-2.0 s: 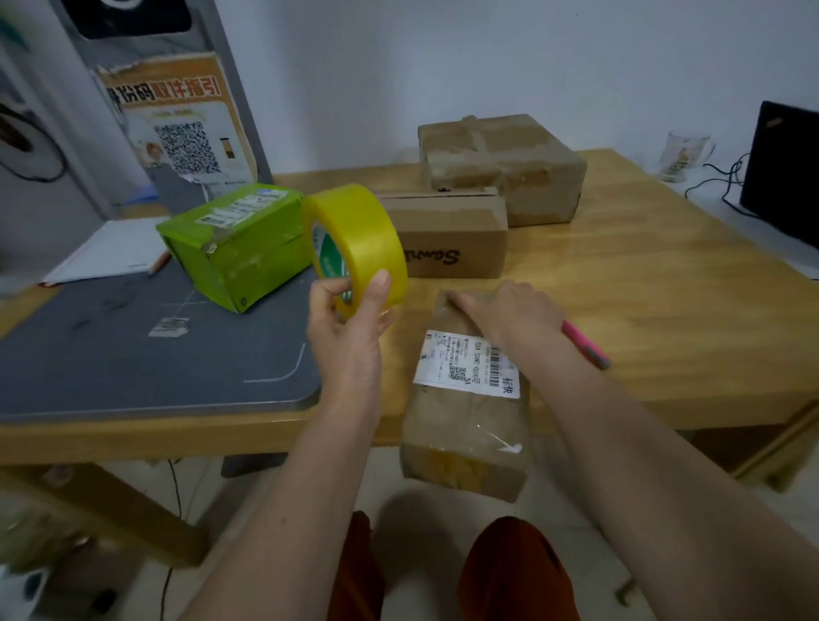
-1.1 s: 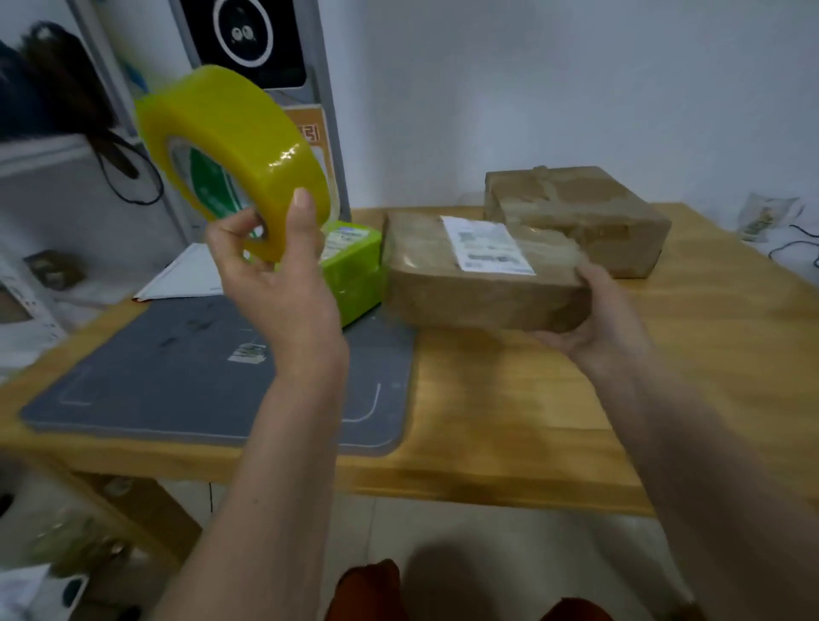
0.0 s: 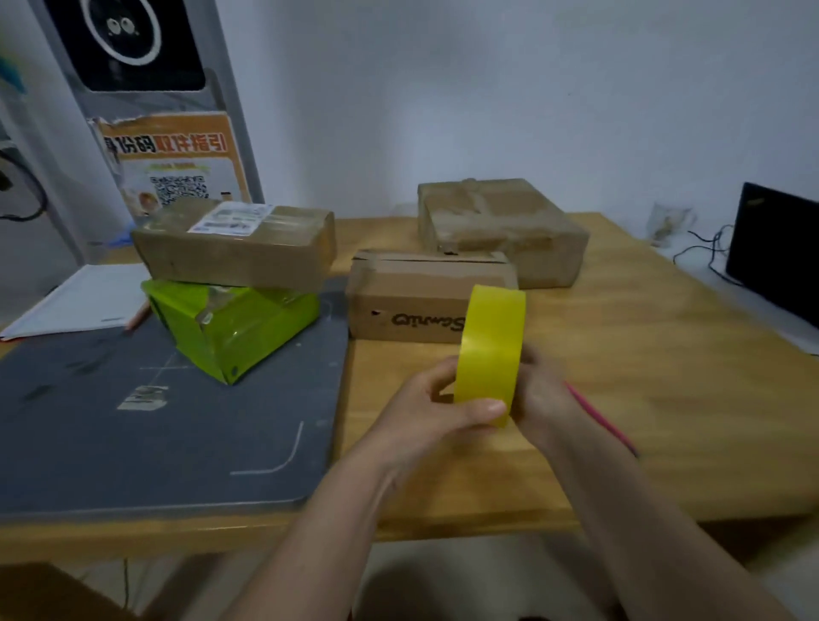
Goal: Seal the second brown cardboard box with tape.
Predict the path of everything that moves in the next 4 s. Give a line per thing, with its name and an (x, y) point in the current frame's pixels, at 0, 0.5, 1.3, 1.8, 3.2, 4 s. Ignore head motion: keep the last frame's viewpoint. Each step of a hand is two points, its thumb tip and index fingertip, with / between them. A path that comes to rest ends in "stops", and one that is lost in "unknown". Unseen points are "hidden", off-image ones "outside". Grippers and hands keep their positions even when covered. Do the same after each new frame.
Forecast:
yellow packing tape roll: (490, 352) (320, 327) (288, 367) (282, 382) stops
brown Sanrio cardboard box: (429, 296) (429, 296) (429, 296) (429, 296) (429, 296) (452, 294)
pink utility knife: (598, 417) (598, 417) (598, 417) (598, 417) (598, 417) (538, 278)
left hand: (504, 406)/(505, 374) (345, 359)/(347, 338) (295, 416)/(295, 395) (293, 433)/(258, 375) (408, 239)/(353, 216) (383, 277)/(368, 288)
right hand: (471, 365)/(469, 348) (368, 381)/(366, 330) (319, 423)/(293, 383) (340, 392)/(310, 374) (473, 350)/(474, 337) (538, 279)/(528, 278)

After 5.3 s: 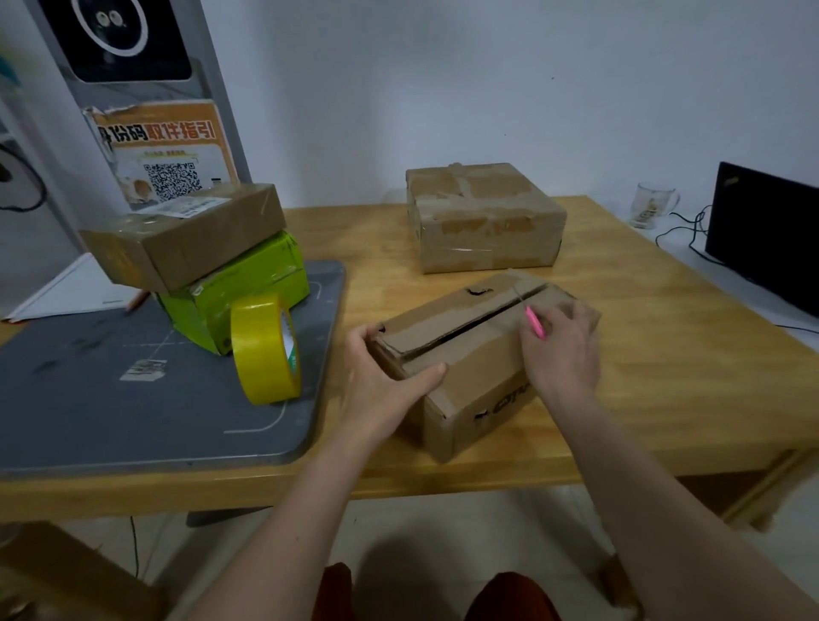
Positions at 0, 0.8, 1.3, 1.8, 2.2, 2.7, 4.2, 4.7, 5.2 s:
brown Sanrio cardboard box: (476, 361) (478, 362) (480, 366) (479, 367) (478, 365) (474, 366) (471, 362) (440, 365) (448, 347)
pink utility knife: (535, 323) (452, 369) (455, 356) (455, 350) (459, 347) (454, 349) (525, 333) (524, 328) (531, 310)
left hand: (449, 368)/(383, 324) (406, 379)/(396, 351) (406, 369)/(399, 368) (418, 407)/(405, 366) (406, 414)/(402, 373) (398, 380)/(397, 364) (449, 344)/(423, 310) (377, 314)/(342, 287) (379, 315)/(385, 310)
right hand: (522, 317)/(528, 313) (418, 405)/(418, 357) (428, 365)/(426, 351) (433, 346)/(447, 351) (444, 339)/(452, 360) (436, 346)/(445, 359) (483, 334)/(520, 306) (496, 322)/(534, 333) (504, 321)/(520, 311)

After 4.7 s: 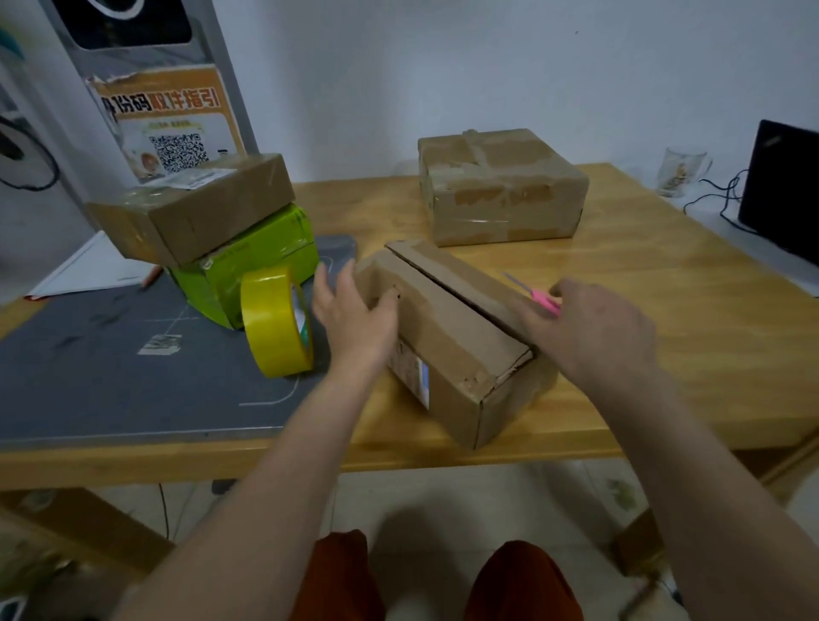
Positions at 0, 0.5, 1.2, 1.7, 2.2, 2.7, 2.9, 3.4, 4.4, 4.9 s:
brown Sanrio cardboard box: (454, 339) (464, 322) (494, 328) (502, 329) (501, 330) (495, 331) (490, 334) (510, 337) (481, 324) (481, 324)
pink utility knife: (544, 300) (551, 281) (479, 273) (485, 278) (461, 283) (468, 285) hidden hidden (630, 371) (630, 371)
left hand: (389, 287)/(353, 260) (392, 288)/(398, 283) (450, 321)/(446, 300) (438, 302)/(443, 297) (443, 306)/(420, 274) (443, 362)/(440, 310) (463, 374)/(453, 304) (465, 366)/(465, 296) (367, 360)/(287, 306) (320, 352)/(281, 342)
right hand: (514, 293)/(554, 305) (521, 293)/(539, 283) (464, 307)/(469, 312) (458, 318)/(477, 308) (442, 301)/(462, 317) (451, 312)/(469, 312) (518, 256)/(530, 262) (623, 348)/(615, 353) (497, 302)/(529, 250) (345, 344)/(337, 298)

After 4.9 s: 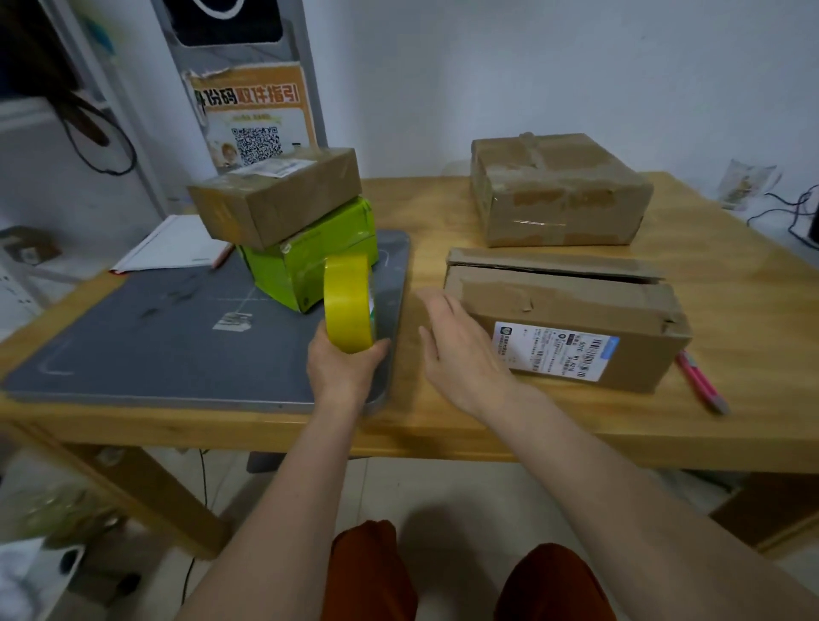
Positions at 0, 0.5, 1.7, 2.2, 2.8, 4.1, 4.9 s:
yellow packing tape roll: (349, 303) (349, 316) (637, 311) (669, 379) (685, 257) (631, 267) (637, 265)
left hand: (386, 338)/(348, 326) (357, 369)/(340, 335) (570, 358)/(575, 348) (579, 369)/(602, 364) (514, 276)/(525, 284) (578, 345)/(560, 289) (536, 341)/(520, 270)
right hand: (418, 330)/(411, 286) (359, 322)/(360, 314) (607, 320)/(604, 317) (653, 329)/(653, 297) (707, 264)/(729, 231) (651, 264)/(675, 251) (657, 267)/(681, 253)

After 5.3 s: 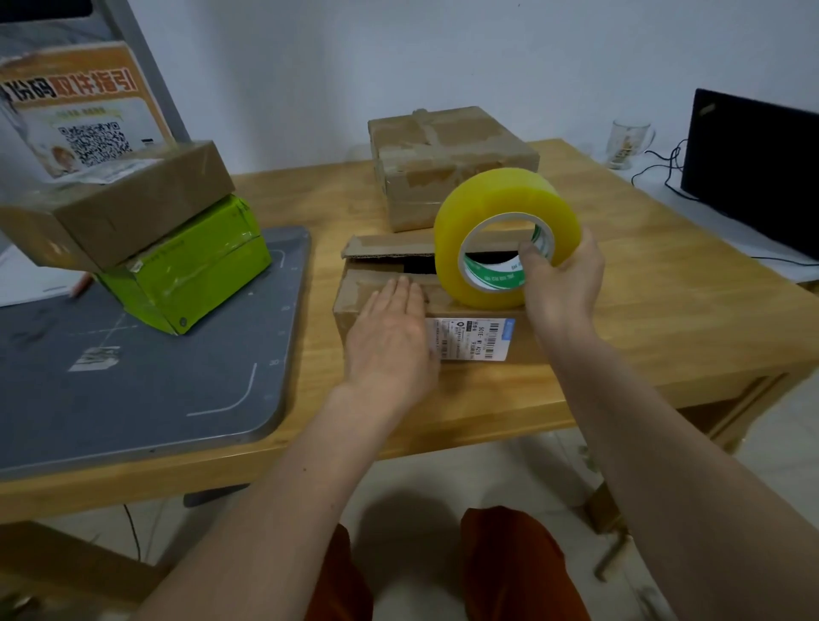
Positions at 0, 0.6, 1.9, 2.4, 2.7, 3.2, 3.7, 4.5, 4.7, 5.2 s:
yellow packing tape roll: (507, 238) (499, 232) (509, 228) (561, 234) (571, 252) (573, 247) (577, 273) (575, 261) (576, 248) (583, 270)
brown Sanrio cardboard box: (445, 301) (458, 302) (407, 274) (413, 271) (423, 271) (425, 275) (431, 273) stops
left hand: (445, 324)/(419, 255) (480, 342)/(448, 263) (506, 308)/(411, 260) (502, 307)/(407, 255) (512, 311)/(414, 249) (486, 289)/(445, 255) (488, 288)/(456, 251) (502, 291)/(467, 267) (500, 287)/(465, 268) (484, 279)/(469, 260)
right hand: (523, 239)/(541, 221) (518, 226)/(536, 207) (522, 223)/(523, 231) (569, 228)/(574, 230) (579, 252)/(581, 250) (576, 253)/(580, 249) (581, 289)/(582, 269) (583, 261)/(587, 257) (581, 251)/(586, 246) (584, 278)/(587, 274)

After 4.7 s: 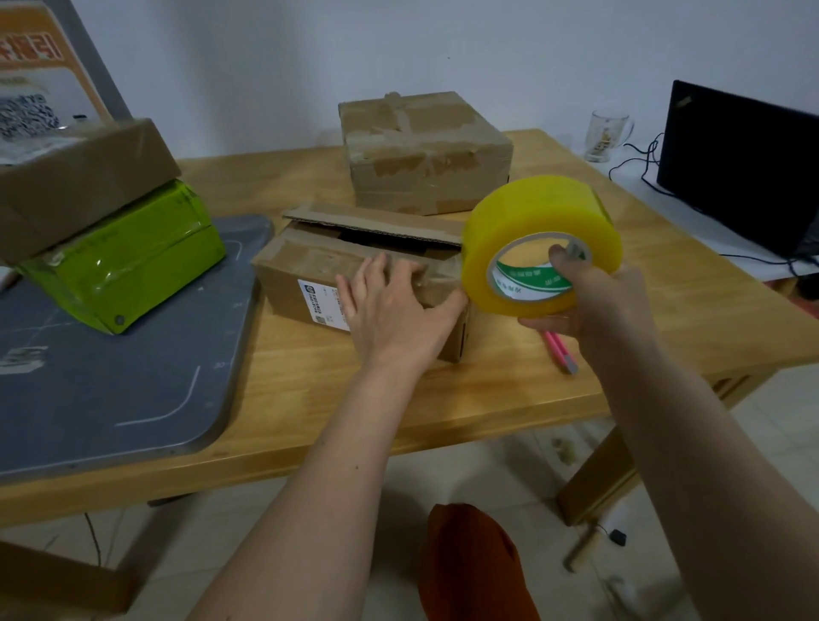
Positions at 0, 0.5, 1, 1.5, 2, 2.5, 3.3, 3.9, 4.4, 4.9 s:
yellow packing tape roll: (541, 246) (548, 269) (549, 271) (551, 280) (544, 291) (530, 284) (528, 287) (529, 276) (510, 286) (520, 159)
brown Sanrio cardboard box: (366, 277) (367, 277) (370, 277) (370, 276) (368, 275) (361, 274) (361, 270) (356, 268) (349, 271) (365, 235)
left hand: (461, 286)/(426, 265) (444, 277)/(431, 256) (477, 305)/(441, 251) (471, 303)/(442, 256) (479, 340)/(472, 265) (455, 334)/(455, 258) (421, 328)/(412, 228) (418, 303)/(384, 227) (364, 250)/(348, 223) (345, 192)/(328, 197)
right hand: (545, 249)/(552, 244) (548, 278)/(553, 273) (550, 281)/(555, 274) (550, 295)/(553, 279) (543, 312)/(550, 295) (532, 308)/(541, 289) (528, 312)/(535, 292) (493, 289)/(503, 288) (476, 293)/(478, 292) (491, 185)/(504, 196)

